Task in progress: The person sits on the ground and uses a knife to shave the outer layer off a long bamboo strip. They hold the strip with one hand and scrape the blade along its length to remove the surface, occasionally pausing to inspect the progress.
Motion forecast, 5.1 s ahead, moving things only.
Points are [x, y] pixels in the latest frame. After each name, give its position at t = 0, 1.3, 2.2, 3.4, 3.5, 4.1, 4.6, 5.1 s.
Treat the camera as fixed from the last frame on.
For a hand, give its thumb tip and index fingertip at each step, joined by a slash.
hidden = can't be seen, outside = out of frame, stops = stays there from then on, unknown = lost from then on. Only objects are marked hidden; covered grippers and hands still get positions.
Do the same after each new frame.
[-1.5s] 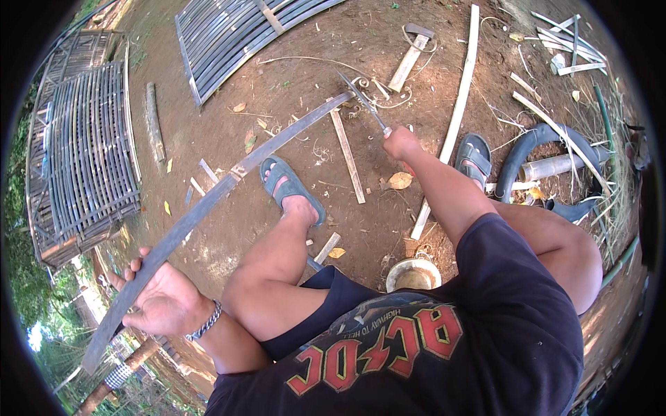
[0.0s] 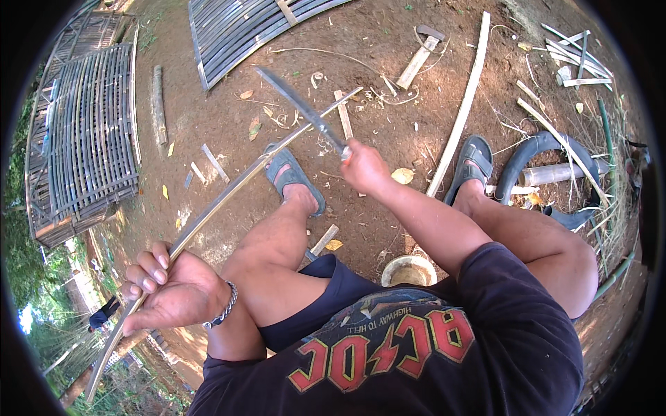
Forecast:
long bamboo strip: [213, 208] [218, 200] [223, 190] [227, 181] [224, 183] [223, 182] [222, 180] [219, 208]
long knife with orange handle: [317, 123] [322, 119] [326, 114] [335, 106] [349, 100] [359, 103] [361, 102] [323, 131]
left hand: [128, 339]/[138, 294] [122, 333]/[132, 292] [114, 321]/[129, 285] [103, 306]/[123, 279] [104, 304]/[124, 277] [103, 298]/[123, 275] [108, 293]/[116, 267] [115, 316]/[124, 288]
right hand: [348, 162]/[349, 153] [351, 161]/[353, 149] [352, 152]/[354, 141] [359, 139]/[362, 132] [367, 133]/[370, 128] [375, 131]/[378, 125] [378, 133]/[382, 127] [355, 157]/[356, 151]

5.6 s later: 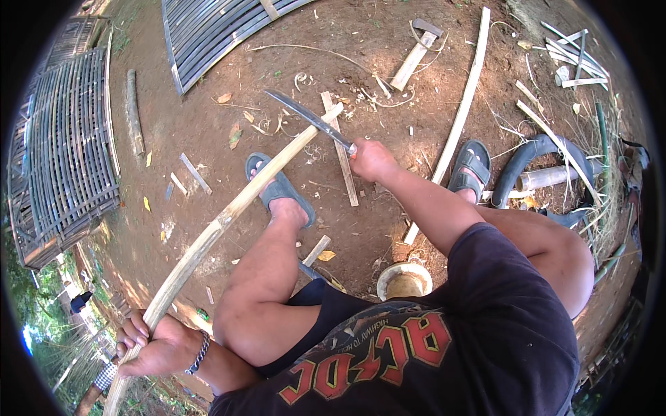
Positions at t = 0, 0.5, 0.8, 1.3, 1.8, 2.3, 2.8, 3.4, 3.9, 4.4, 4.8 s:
long bamboo strip: [203, 242] [204, 241] [203, 240] [205, 240] [206, 245] [183, 300] [194, 372] [225, 377] [230, 369] [238, 378] [233, 369]
long knife with orange handle: [325, 128] [325, 130] [337, 128] [346, 129] [357, 134] [346, 138] [302, 194] [290, 225] [258, 259] [302, 209] [260, 256]
left hand: [120, 375]/[121, 347] [116, 380]/[119, 353] [114, 379]/[118, 352] [120, 381]/[121, 353] [124, 387]/[125, 355] [150, 411]/[126, 364] outside/[151, 412] outside outside outside outside
right hand: [357, 159]/[357, 150] [360, 162]/[360, 153] [371, 158]/[372, 149] [378, 161]/[379, 153] [381, 167]/[383, 158] [367, 178]/[373, 162] [357, 237]/[359, 216] [345, 258]/[345, 241] [334, 276]/[327, 258] [355, 243]/[354, 225] [339, 269]/[327, 247]

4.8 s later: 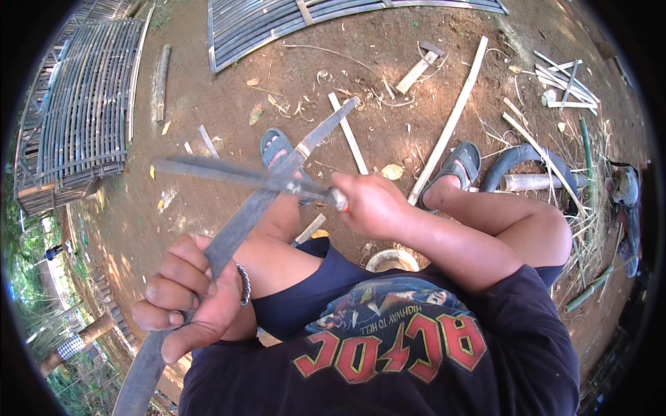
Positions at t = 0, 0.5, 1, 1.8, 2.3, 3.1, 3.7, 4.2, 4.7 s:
long bamboo strip: [237, 229] [194, 207] [125, 92] [375, 34] [264, 91] [187, 150] [250, 173] [255, 176] [246, 176]
long knife with orange handle: [276, 183] [364, 115] [306, 86] [388, 42] [346, 73] [353, 104] [300, 124] [317, 118] [289, 131]
left hand: [175, 369]/[176, 319] [99, 316]/[92, 253] unknown
right hand: [343, 206]/[336, 186] [361, 162]/[370, 155] [321, 162]/[338, 134] [353, 63]/[361, 72] [325, 80]/[316, 99] [368, 171]/[376, 162] [350, 185]/[351, 159] [366, 175]/[367, 154] [353, 182]/[353, 162]

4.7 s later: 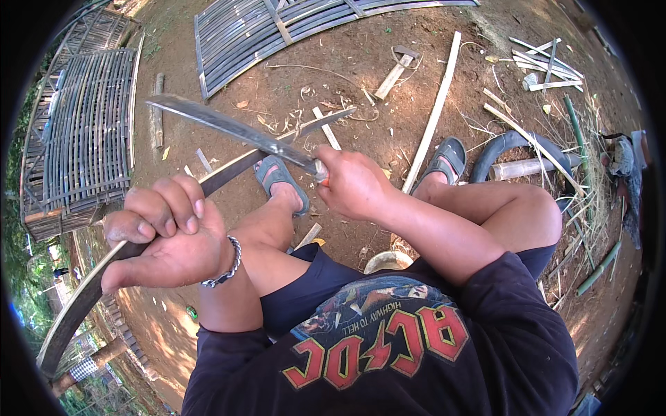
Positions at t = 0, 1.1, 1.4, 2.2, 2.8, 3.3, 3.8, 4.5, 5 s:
long bamboo strip: [216, 180] [211, 184] [211, 187] [211, 182] [212, 173] [214, 165] [207, 157] [168, 189] [159, 199]
long knife with orange handle: [265, 144] [269, 146] [280, 142] [282, 138] [328, 132] [355, 133] [365, 136] [358, 129] [238, 154]
left hand: [106, 298]/[142, 230] [94, 305]/[127, 245] [95, 310]/[130, 252] [93, 301]/[126, 247] [84, 291]/[119, 240] [74, 272]/[108, 232] [64, 254]/[99, 218] [80, 276]/[90, 226] [84, 268]/[91, 231]
right hand: [328, 182]/[327, 165] [327, 185]/[327, 167] [333, 178]/[334, 164] [331, 180]/[329, 163] [359, 164]/[361, 155] [377, 160]/[380, 155] [385, 162]/[389, 159] [365, 164]/[373, 156] [289, 193]/[290, 177]

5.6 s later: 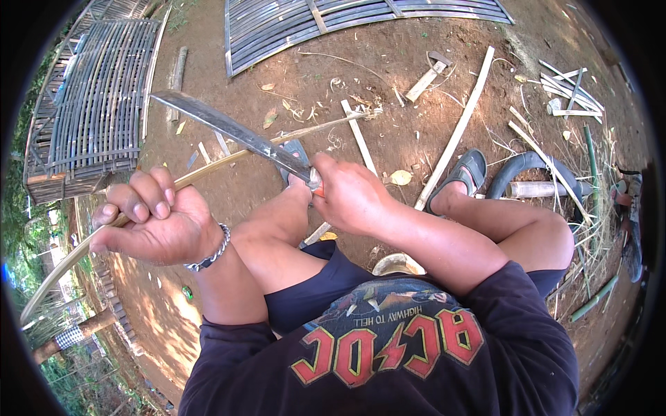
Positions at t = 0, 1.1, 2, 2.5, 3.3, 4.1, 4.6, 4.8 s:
long bamboo strip: [200, 174] [230, 168] [231, 167] [229, 164] [235, 152] [231, 158] [232, 154] [236, 151]
long knife with orange handle: [260, 147] [298, 134] [304, 135] [312, 133] [349, 130] [354, 131] [366, 131] [375, 133]
left hand: [92, 256]/[111, 213] [98, 277]/[119, 220] [94, 277]/[115, 225] [91, 268]/[112, 220] [77, 233]/[98, 205] [83, 239]/[104, 217] [81, 230]/[100, 208] [80, 225]/[101, 204]
right hand: [324, 192]/[328, 174] [343, 186]/[344, 166] [348, 184]/[352, 171] [352, 173]/[354, 159] [375, 159]/[378, 151] [378, 166]/[381, 158] [383, 163]/[386, 160] [390, 164]/[392, 160]

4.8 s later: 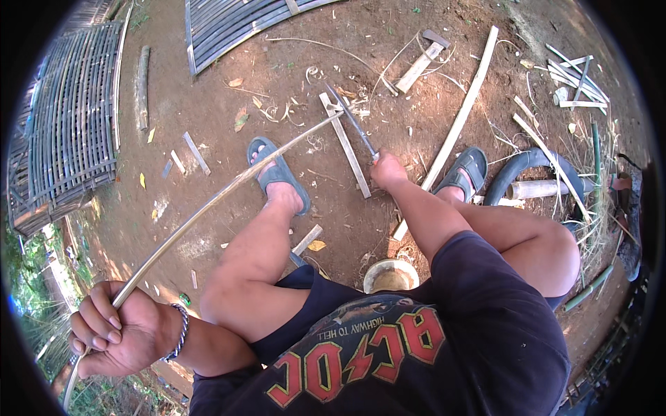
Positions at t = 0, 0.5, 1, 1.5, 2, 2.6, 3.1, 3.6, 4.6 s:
long bamboo strip: [187, 225] [187, 228] [153, 252] [167, 296] [187, 310] [189, 283] [188, 282] [192, 277] [196, 237]
long knife with orange handle: [358, 128] [365, 131] [337, 124] [241, 177] [273, 156] [291, 146] [299, 148] [267, 161] [326, 125]
left hand: [83, 378]/[85, 346] [87, 382]/[90, 351] [79, 364]/[73, 333] outside/[106, 368] outside/[124, 389] outside/[107, 374] outside/[117, 390] outside/[127, 403] [112, 415]/[107, 380]
right hand: [377, 164]/[380, 158] [382, 170]/[386, 165] [359, 170]/[365, 163] [306, 221]/[307, 202] [324, 214]/[324, 187] [339, 195]/[343, 178] [341, 195]/[341, 175] [328, 203]/[328, 184] [349, 165]/[353, 155]

